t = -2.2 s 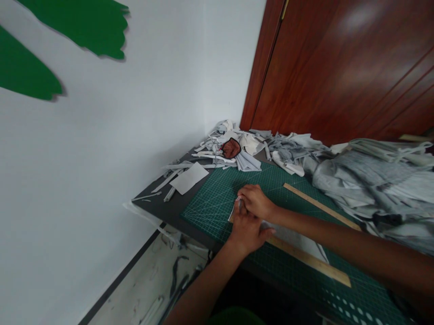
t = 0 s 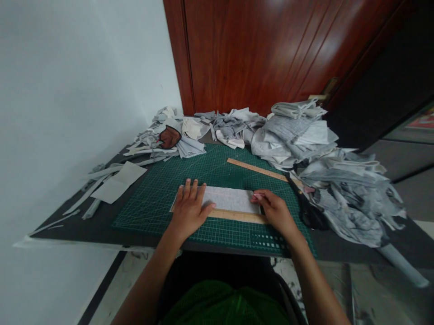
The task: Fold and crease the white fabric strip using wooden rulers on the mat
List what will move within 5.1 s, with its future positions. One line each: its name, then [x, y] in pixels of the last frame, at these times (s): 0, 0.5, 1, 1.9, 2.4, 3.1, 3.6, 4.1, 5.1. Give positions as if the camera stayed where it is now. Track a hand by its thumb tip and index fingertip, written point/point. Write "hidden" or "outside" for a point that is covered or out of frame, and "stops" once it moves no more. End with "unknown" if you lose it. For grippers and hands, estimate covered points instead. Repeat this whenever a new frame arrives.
wooden ruler: [257, 169] [257, 169] [257, 169] [257, 169] [257, 169] [257, 169] [259, 170] [256, 175] [258, 185]
left hand: [212, 204]/[204, 187] [211, 203]/[205, 186] [211, 204]/[205, 188] [211, 204]/[205, 188] [210, 203]/[205, 188] [210, 204]/[216, 188] [245, 168]/[247, 160] [242, 174]/[239, 175] [249, 193]/[248, 177]
right hand: [257, 194]/[253, 196] [258, 201]/[253, 203] [260, 197]/[258, 200] [256, 193]/[254, 195] [239, 212]/[236, 215] [238, 230]/[231, 221] [236, 231]/[229, 221] [239, 230]/[231, 222] [243, 227]/[233, 222]

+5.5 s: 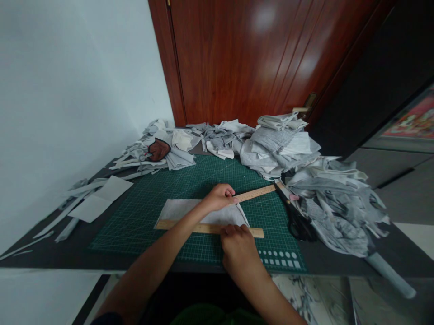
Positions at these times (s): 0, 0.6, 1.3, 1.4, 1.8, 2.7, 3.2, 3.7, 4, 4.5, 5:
wooden ruler: [247, 196] [246, 197] [229, 178] [230, 180] [220, 182] [236, 191] [235, 189] [239, 190] stops
left hand: [237, 201]/[234, 196] [243, 193]/[242, 199] [217, 196]/[225, 188] [215, 199]/[223, 189] [227, 200]/[223, 196] [233, 215]/[239, 196] [235, 220]/[239, 195] [238, 219]/[242, 195] [241, 219]/[242, 194] stops

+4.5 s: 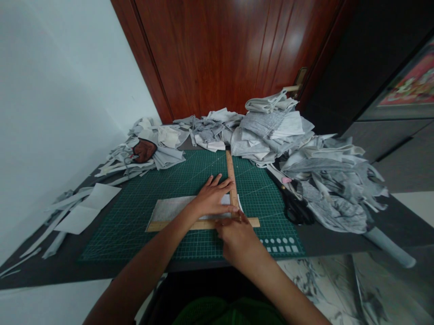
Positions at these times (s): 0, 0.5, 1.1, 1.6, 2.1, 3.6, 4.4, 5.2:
right hand: [226, 240]/[216, 225] [229, 243]/[214, 225] [229, 242]/[215, 230] [228, 245]/[213, 226] [228, 243]/[214, 226] [243, 194]/[238, 196] stops

